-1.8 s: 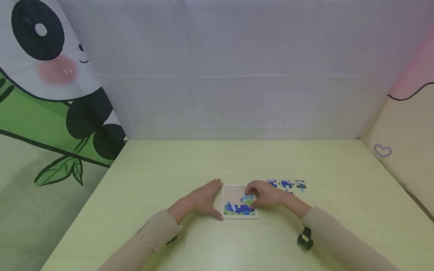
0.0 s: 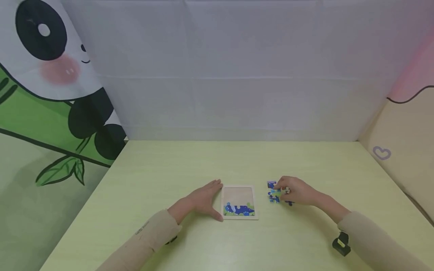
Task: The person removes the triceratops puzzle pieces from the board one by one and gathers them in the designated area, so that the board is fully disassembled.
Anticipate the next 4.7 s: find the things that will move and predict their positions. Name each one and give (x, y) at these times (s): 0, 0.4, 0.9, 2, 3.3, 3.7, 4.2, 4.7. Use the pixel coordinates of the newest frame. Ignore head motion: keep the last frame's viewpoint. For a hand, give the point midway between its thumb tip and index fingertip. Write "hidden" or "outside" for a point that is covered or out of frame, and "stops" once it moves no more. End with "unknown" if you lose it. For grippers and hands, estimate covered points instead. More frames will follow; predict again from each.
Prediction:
light blue and green puzzle edge piece: (279, 193) (293, 200) (303, 204) (300, 208) stops
right hand: (269, 194) (287, 199) (297, 203) (294, 200) (220, 212) stops

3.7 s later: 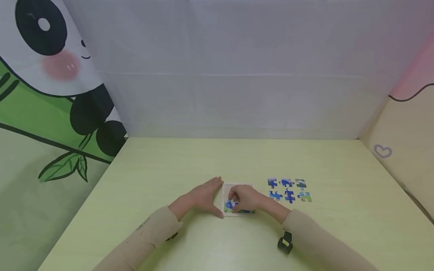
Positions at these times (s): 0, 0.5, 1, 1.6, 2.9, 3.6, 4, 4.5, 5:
green and blue puzzle corner piece: (229, 207) (230, 206) (229, 206) (229, 206) (273, 215) stops
right hand: (225, 205) (225, 205) (224, 204) (224, 201) (268, 209) (268, 210) (268, 210) (262, 206) (240, 206)

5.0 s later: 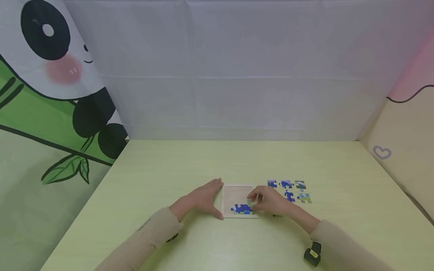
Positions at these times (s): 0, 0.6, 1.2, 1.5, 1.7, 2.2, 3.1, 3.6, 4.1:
dark blue puzzle edge piece: (239, 209) (239, 209) (240, 209) (240, 209) (240, 209) (239, 210) (244, 205) (271, 203) (291, 211)
right hand: (243, 203) (232, 208) (232, 208) (232, 208) (232, 208) (232, 206) (238, 201) (265, 199) (283, 206)

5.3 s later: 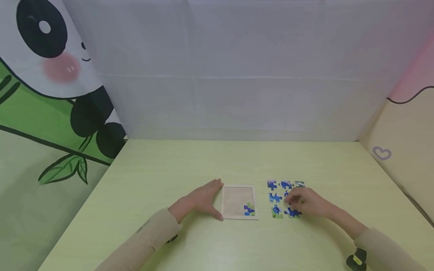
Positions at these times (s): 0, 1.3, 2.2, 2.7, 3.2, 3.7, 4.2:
blue puzzle corner piece with green tip: (250, 211) (249, 210) (249, 209) (248, 209) (268, 203) (297, 203) hidden
right hand: (281, 203) (243, 207) (243, 206) (243, 205) (263, 199) (290, 199) unknown

